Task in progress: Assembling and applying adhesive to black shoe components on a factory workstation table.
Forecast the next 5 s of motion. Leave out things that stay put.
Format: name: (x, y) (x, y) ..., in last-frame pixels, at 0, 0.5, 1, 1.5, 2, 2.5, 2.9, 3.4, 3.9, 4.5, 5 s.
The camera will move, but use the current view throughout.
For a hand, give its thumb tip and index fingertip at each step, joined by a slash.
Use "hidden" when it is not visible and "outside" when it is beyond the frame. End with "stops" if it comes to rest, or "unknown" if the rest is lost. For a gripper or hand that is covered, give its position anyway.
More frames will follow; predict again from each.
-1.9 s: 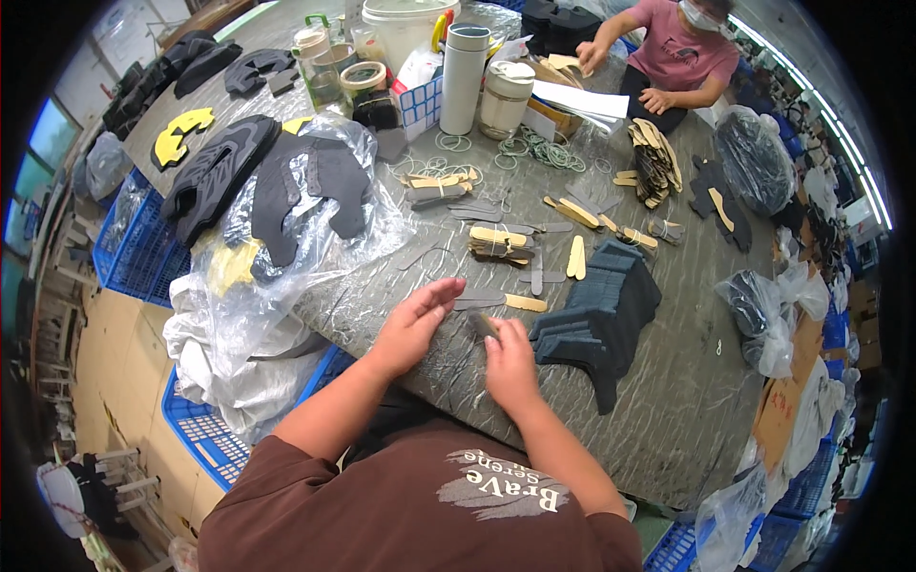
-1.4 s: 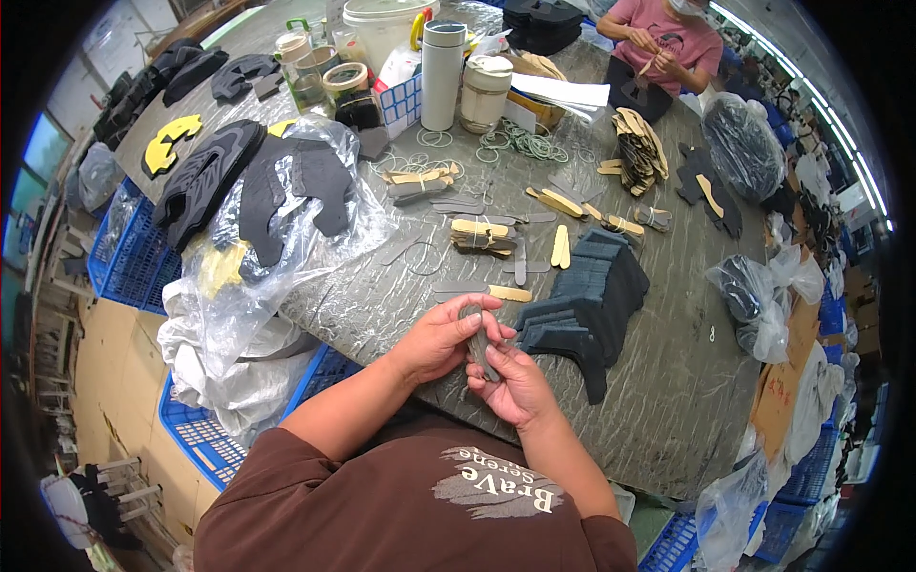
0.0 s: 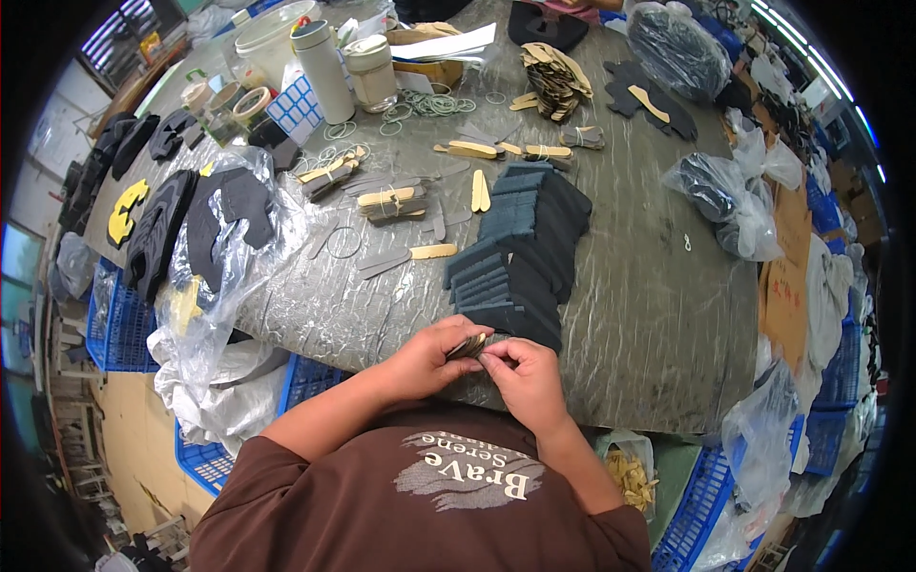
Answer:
bundle of grey strips with tan backing: (467, 346) (469, 351) (466, 362) (470, 361) (458, 356) (461, 322) (463, 324) (476, 312) (415, 333) (457, 327) (463, 333)
grey adhesive strip: hidden hidden hidden hidden (489, 365) (481, 351) (485, 351) (520, 329) (480, 344) (501, 355) (499, 355)
left hand: (473, 368)/(490, 334) (471, 373)/(493, 340) (476, 389)/(495, 365) (472, 384)/(495, 349) (481, 364)/(492, 349) (485, 330)/(482, 328) (487, 329)/(481, 327) (497, 336)/(493, 328) (442, 340)/(436, 342) (472, 345)/(465, 342) (466, 343)/(461, 335)
right hand: (485, 358)/(483, 355) (484, 363)/(483, 362) (481, 378)/(481, 376) (482, 375)/(478, 374) (496, 366)/(495, 367) (481, 364)/(479, 357) (489, 359)/(485, 356) (564, 334)/(565, 333) (514, 395)/(516, 378) stops

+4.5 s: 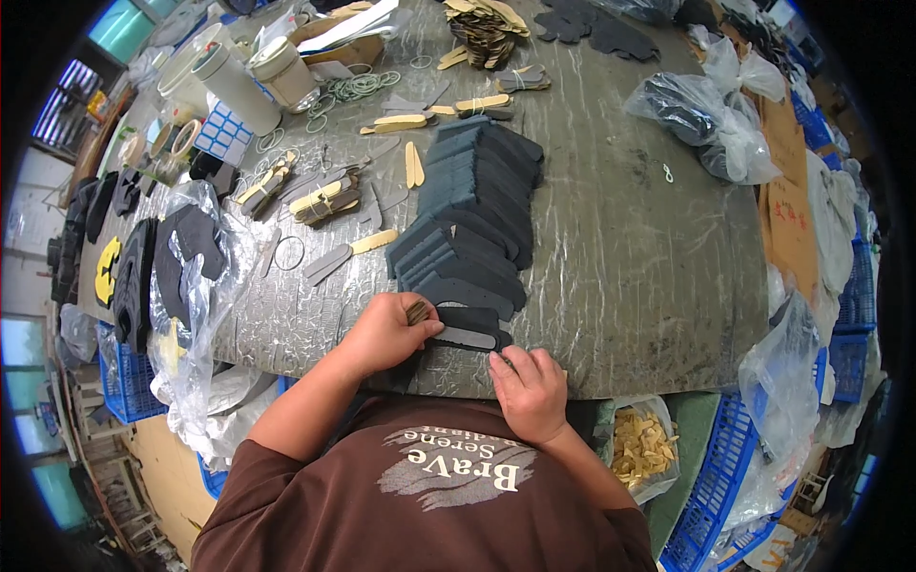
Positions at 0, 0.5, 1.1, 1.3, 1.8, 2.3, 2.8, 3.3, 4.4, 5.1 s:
bundle of grey strips with tan backing: (418, 313) (427, 318) (434, 328) (472, 341) (457, 348) (449, 346) (456, 367) (429, 333) (436, 305) (421, 314)
black L-shaped shoe piece: hidden hidden (476, 341) (420, 327) (420, 327) (420, 327) (420, 327) (420, 327) (420, 327) (499, 315)
grey adhesive strip: (464, 337) (463, 337) (607, 288) stops
grey adhesive strip: hidden hidden hidden hidden hidden hidden hidden (479, 372) (476, 334) (541, 315)
yellow backing paper scraps: hidden hidden hidden hidden hidden (511, 363) (503, 370) (501, 377) hidden (594, 336)
left hand: (437, 329)/(430, 327) (431, 328)/(426, 320) (444, 334)/(472, 309) (479, 381)/(497, 308) (459, 377)/(490, 307) (467, 359)/(484, 327) (461, 386)/(490, 350) (453, 346)/(466, 327) (448, 326)/(442, 323) (452, 321)/(452, 318)
right hand: (496, 373)/(496, 358) (495, 372)/(495, 361) (596, 316)/(600, 305) (490, 354)/(489, 347) (469, 358)/(467, 355) (482, 356)/(483, 353) (475, 370)/(471, 374) (491, 355)/(485, 354) (505, 371)/(502, 359) (563, 328)/(567, 314)

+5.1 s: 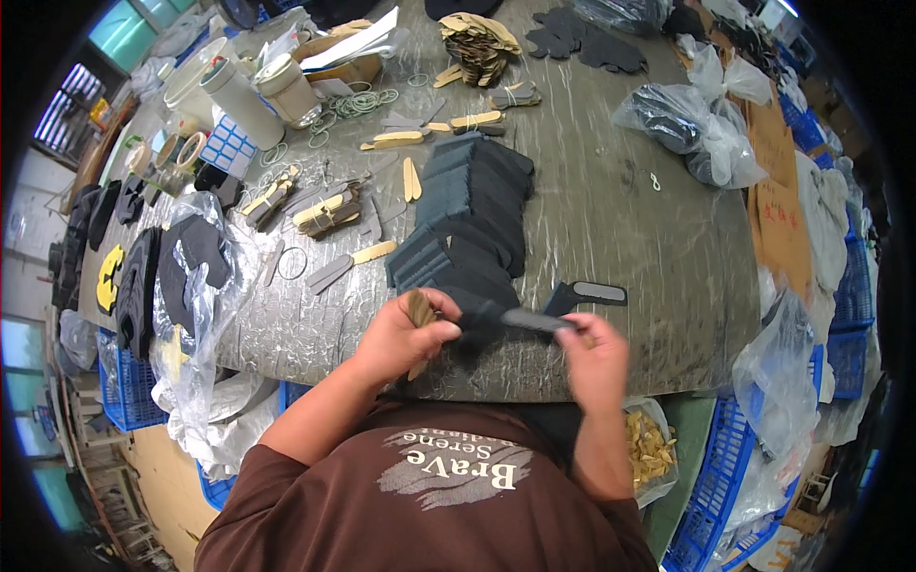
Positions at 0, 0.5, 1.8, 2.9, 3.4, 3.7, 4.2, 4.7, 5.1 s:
bundle of grey strips with tan backing: (419, 320) (456, 352) (391, 308) (416, 322) (440, 329) (443, 338) (560, 298) (546, 288) (554, 300)
black L-shaped shoe piece: (494, 320) (572, 284) stops
black L-shaped shoe piece: hidden (431, 338) (431, 338) (431, 338) (501, 325) (560, 307) (566, 313) (558, 314) (568, 317)
grey adhesive strip: (535, 322) (605, 283) stops
grey adhesive strip: hidden hidden (451, 321) (458, 333) (544, 321) (594, 307) (585, 313) stops
yellow backing paper scraps: (587, 340) hidden (521, 359) hidden (598, 336) (582, 346) hidden hidden hidden
left hand: (450, 327)/(450, 324) (457, 405)/(474, 299) (419, 319)/(413, 322) (430, 330)/(423, 327) (456, 344)/(453, 333) (471, 370)/(459, 335) (556, 312)/(545, 302) (546, 308)/(534, 301) (550, 319)/(536, 314)
right hand: (557, 334)/(561, 320) (467, 365)/(463, 357) (501, 353)/(511, 345) (483, 364)/(481, 353) (566, 332)/(569, 322) (572, 331)/(572, 320) (580, 335)/(588, 321) (573, 355)/(574, 332) (565, 356)/(568, 329)

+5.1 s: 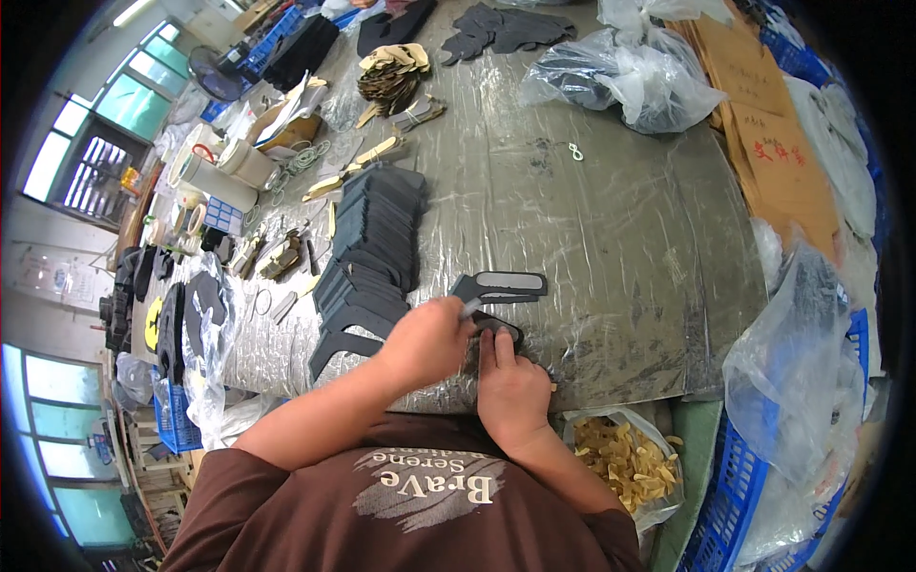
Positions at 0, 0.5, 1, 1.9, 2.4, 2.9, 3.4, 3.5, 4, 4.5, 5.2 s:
bundle of grey strips with tan backing: (469, 307) (473, 337) (476, 368) (381, 344) (358, 387) (316, 347) (331, 355) (327, 341) (326, 362) (335, 406) (335, 374)
black L-shaped shoe piece: (484, 323) (471, 321) (495, 326) (401, 327) (358, 349) (325, 355) (349, 372) (384, 353) (492, 238) (471, 237) (471, 237)
grey adhesive strip: (494, 322) (491, 324) (463, 332) (406, 346) (365, 357) (328, 366) (356, 373) (412, 353) (519, 249) (507, 256) (507, 256)
yellow backing paper scraps: hidden hidden hidden (464, 360) (403, 360) (382, 375) (417, 381) (463, 357) (401, 381) (347, 400) (372, 394)
left hand: (464, 327)/(453, 324) (452, 316)/(439, 313) (443, 365)/(475, 329) (395, 345)/(385, 334) (355, 365)/(344, 357) (326, 354)/(315, 351) (352, 368)/(345, 363) (352, 358)/(347, 351) (315, 331)/(343, 323) (335, 426)/(360, 428) (337, 364)/(353, 348)
right hand: (491, 365)/(491, 336) (490, 367)/(483, 330) (506, 351)/(501, 323) (439, 361)/(443, 346) (381, 358)/(387, 348) (362, 378)/(364, 366) (391, 383)/(393, 369) (437, 363)/(440, 349) (514, 267)/(520, 245) (331, 407)/(324, 381) (401, 349)/(389, 317)

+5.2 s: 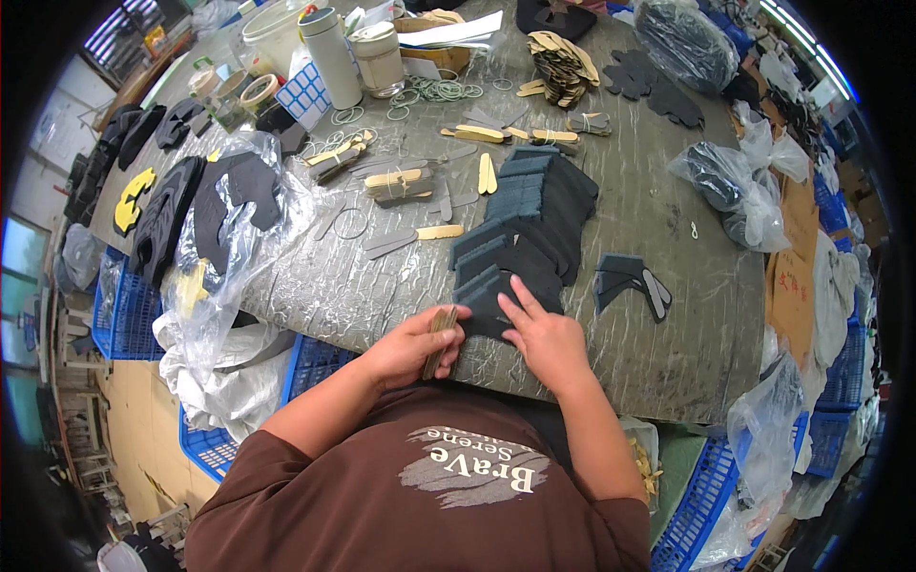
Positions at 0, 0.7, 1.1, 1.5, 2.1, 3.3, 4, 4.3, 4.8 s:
bundle of grey strips with tan backing: (438, 340) (484, 361) (469, 327) (428, 316) (460, 324) (488, 329) (495, 354) (496, 356) (478, 361)
grey adhesive strip: hidden hidden (504, 377) (486, 332) (496, 348) (639, 296) stops
yellow backing paper scraps: (511, 376) (527, 372) (519, 395) (569, 386) hidden hidden hidden (537, 364) (514, 388)
left hand: (453, 331)/(465, 317) (486, 380)/(513, 347) (485, 353)/(498, 333) (453, 331)/(453, 329) (471, 338)/(463, 337) (496, 352)/(515, 327) (485, 365)/(520, 333) (491, 369)/(526, 339) (491, 364)/(505, 355)
right hand: (509, 332)/(510, 297) (499, 368)/(499, 369) (519, 357)/(512, 360) (579, 360)/(582, 363) (525, 385)/(522, 374) (560, 335)/(559, 330) (509, 361)/(505, 358) (510, 360)/(507, 357) (526, 364)/(524, 366)

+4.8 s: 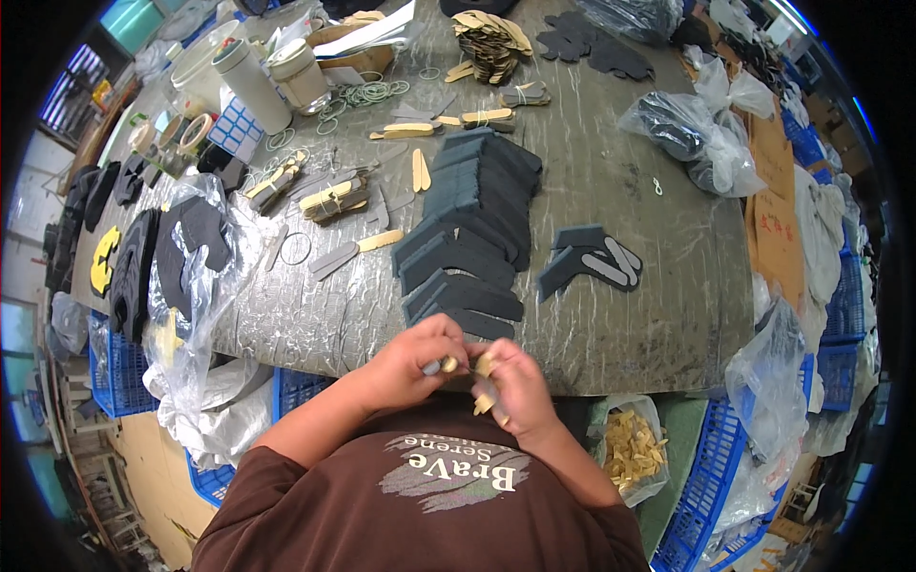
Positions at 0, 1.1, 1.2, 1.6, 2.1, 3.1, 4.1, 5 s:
bundle of grey strips with tan backing: (439, 366) (433, 384) (438, 385) (436, 376) (425, 303) (443, 304) (423, 333) (448, 349)
black L-shaped shoe piece: (449, 292) (449, 292) (449, 292) (449, 292) (449, 292) (449, 292) (457, 329) (428, 319)
grey adhesive strip: (491, 396) (482, 352) (481, 353) (482, 353) (483, 325) (490, 324) (595, 262) (595, 262)
left hand: (454, 366)/(465, 356) (433, 374)/(446, 364) (433, 376)/(446, 367) (433, 373)/(444, 364) (450, 317)/(443, 319) (455, 315)/(445, 313) (438, 357)/(454, 318) (459, 370)/(478, 345)
right hand: (493, 360)/(489, 363) (508, 359)/(513, 354) (500, 363)/(503, 358) (530, 361)/(530, 358) (637, 448)/(641, 441) (491, 380)/(493, 350) (577, 282)/(580, 269) (491, 355)/(486, 354)

